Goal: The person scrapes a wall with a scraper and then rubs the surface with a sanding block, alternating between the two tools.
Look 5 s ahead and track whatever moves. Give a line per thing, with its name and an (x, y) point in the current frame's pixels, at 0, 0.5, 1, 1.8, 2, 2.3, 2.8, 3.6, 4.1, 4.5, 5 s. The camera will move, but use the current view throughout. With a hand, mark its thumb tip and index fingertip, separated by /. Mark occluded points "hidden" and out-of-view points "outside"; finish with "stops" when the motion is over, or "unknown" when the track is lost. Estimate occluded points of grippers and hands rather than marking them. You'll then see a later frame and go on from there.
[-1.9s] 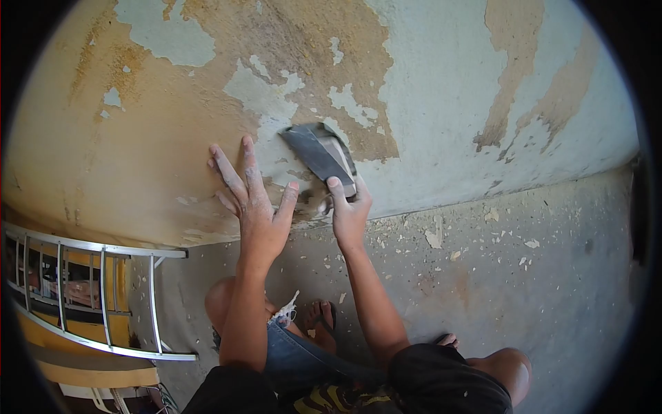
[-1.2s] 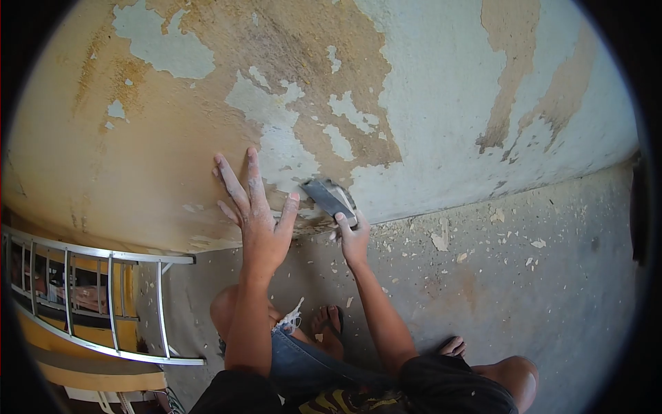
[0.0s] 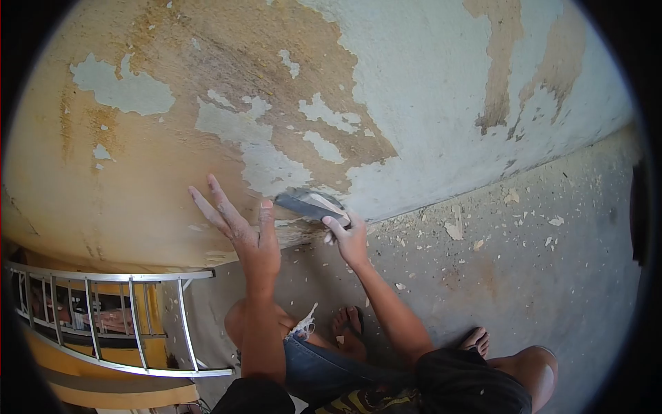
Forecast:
folded black sandpaper: (308, 207) (294, 208) (280, 208) (292, 208) (257, 185) (288, 199) (250, 183) (281, 211) (324, 230) (304, 222) (187, 243)
pale rectangular sanding block: (324, 203) (309, 204) (292, 203) (305, 205) (274, 178) (303, 193) (270, 175) (298, 205) (341, 211) (325, 202) (312, 178)
left hand: (264, 203)/(208, 175) (265, 206)/(208, 177) (242, 217)/(175, 200) (229, 220)/(164, 206) (240, 214)/(177, 194) (242, 211)/(179, 190) (229, 222)/(168, 204) (227, 211)/(177, 191) (246, 157)/(154, 159) (277, 229)/(235, 182) (159, 252)/(160, 245)
right hand: (326, 217)/(331, 219) (312, 220)/(318, 224) (300, 221)/(309, 229) (304, 219)/(311, 228) (284, 206)/(293, 214) (306, 212)/(313, 220) (276, 204)/(285, 211) (302, 227)/(312, 232) (358, 227)/(368, 223) (342, 227)/(355, 225) (321, 183)/(334, 169)

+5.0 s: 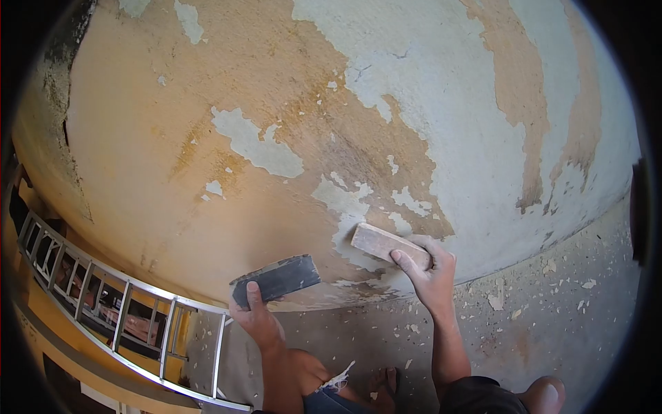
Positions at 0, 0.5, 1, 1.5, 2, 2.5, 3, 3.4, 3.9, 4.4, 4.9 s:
folded black sandpaper: (275, 282) (270, 294) (275, 294) (301, 303) (296, 305) (293, 303) (294, 302) (302, 302) (317, 300) (311, 297) (298, 307)
pale rectangular sanding block: (391, 247) (373, 254) (343, 254) (349, 246) (357, 254) (334, 242) (271, 222) (348, 215) (371, 245) (373, 228) (337, 225)
left hand: (250, 283)/(248, 278) (240, 299)/(239, 291) (246, 298)/(242, 291) (289, 287)/(275, 263) (282, 292)/(258, 265) (280, 293)/(257, 265) (284, 296)/(259, 268) (294, 295)/(270, 264) (310, 281)/(275, 239) (311, 269)/(259, 236) (287, 277)/(232, 248)
right hand: (398, 252)/(407, 242) (375, 262)/(386, 250) (352, 264)/(364, 254) (354, 254)/(363, 247) (363, 263)/(373, 255) (339, 252)/(351, 240) (294, 232)/(309, 215) (350, 224)/(363, 214) (378, 264)/(377, 254) (365, 244)/(372, 235) (331, 272)/(345, 263)

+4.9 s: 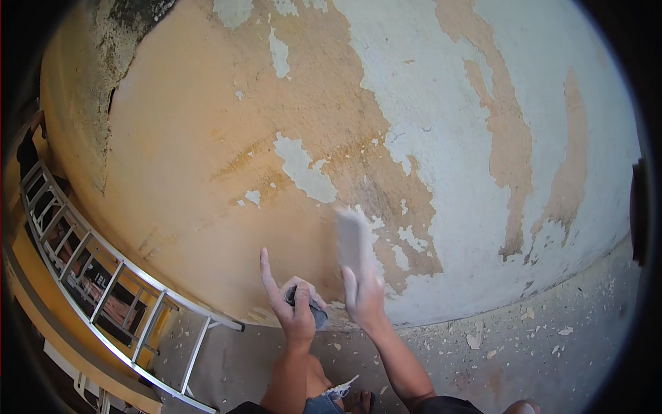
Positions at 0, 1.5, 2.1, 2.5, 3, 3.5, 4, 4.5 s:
pale rectangular sanding block: (354, 246) (376, 244) (345, 247) (343, 234) (326, 244) (329, 207) (347, 183) (309, 197)
left hand: (306, 281)/(263, 250) (311, 283)/(273, 253) (314, 283)/(277, 254) (315, 284)/(279, 254) stops
right hand: (343, 282)/(354, 277) (357, 272)/(369, 270) (350, 271)/(363, 269) (348, 261)/(357, 225) (344, 270)/(345, 234) (339, 235)/(350, 193) (340, 217)/(358, 174) (326, 224)/(334, 179)

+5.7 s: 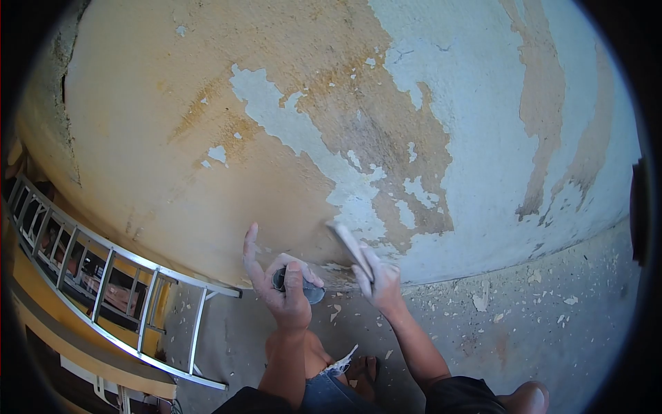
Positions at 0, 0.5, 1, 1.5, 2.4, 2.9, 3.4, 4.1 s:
folded black sandpaper: (302, 286) (307, 287) (305, 288) (306, 282) (299, 280) (315, 278) (357, 280) (394, 289)
pale rectangular sanding block: (352, 249) (345, 242) (345, 241) (366, 245) (361, 269) (371, 262) (383, 254) (419, 247)
left hand: (294, 261)/(251, 228) (298, 263)/(255, 228) (296, 265)/(255, 229) (297, 258)/(283, 227) (285, 255)/(249, 221) (273, 250)/(268, 219) (349, 280)/(319, 216) (401, 294)/(357, 217)
right hand: (356, 265)/(364, 240) (345, 265)/(344, 237) (356, 262)/(362, 234) (365, 260)/(371, 245) (364, 283)/(366, 284) (367, 288)/(370, 280) (366, 304)/(379, 261) (401, 299)/(408, 254)

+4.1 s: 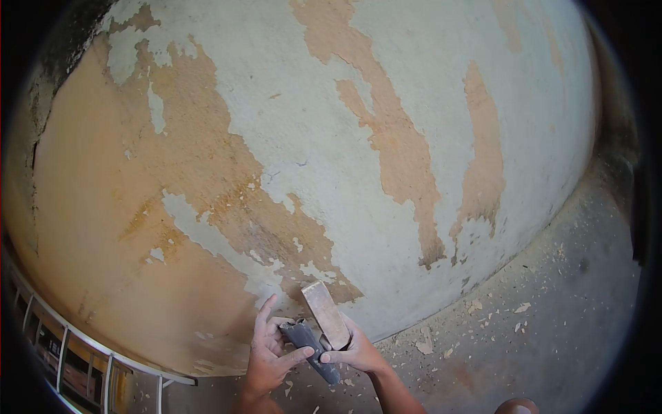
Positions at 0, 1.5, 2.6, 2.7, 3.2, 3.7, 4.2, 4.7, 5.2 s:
folded black sandpaper: (310, 350) (305, 344) (302, 350) (302, 344) (304, 327) (289, 329) (281, 319) (247, 318) (260, 315)
pale rectangular sanding block: (327, 315) (337, 311) (349, 337) (343, 336) (361, 345) (315, 358) (311, 363) (351, 309) (315, 336)
left hand: (313, 352)/(269, 298) (301, 335)/(289, 321) (293, 344)/(286, 316) (294, 343)/(286, 312) (305, 334)/(282, 305) (302, 334)/(256, 321) (280, 328)/(255, 311) (248, 333)/(247, 308) (261, 325)/(251, 306)
right hand: (319, 357)/(321, 321) (317, 339)/(314, 320) (330, 364)/(326, 353) (323, 359)/(323, 349) (331, 350)/(340, 339) (320, 353)/(324, 335) (309, 362)/(316, 348) (350, 318)/(337, 315) (325, 332)/(308, 323)

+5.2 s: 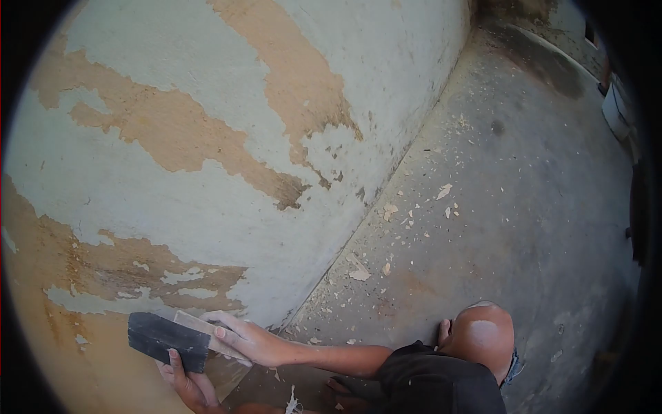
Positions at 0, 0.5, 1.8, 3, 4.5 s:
folded black sandpaper: (169, 342) (177, 335) (183, 356) (197, 327) (232, 297)
pale rectangular sanding block: (214, 337) (187, 328) (237, 360) (211, 314) (241, 290)
left hand: (171, 351)/(160, 336) (170, 347)/(149, 341) (209, 367)/(188, 338) (205, 334)/(201, 326) (212, 331)/(154, 321)
right hand: (214, 332)/(205, 327) (210, 345)/(203, 321) (216, 346)/(199, 330) (228, 338)/(228, 329) (248, 303)/(253, 305)

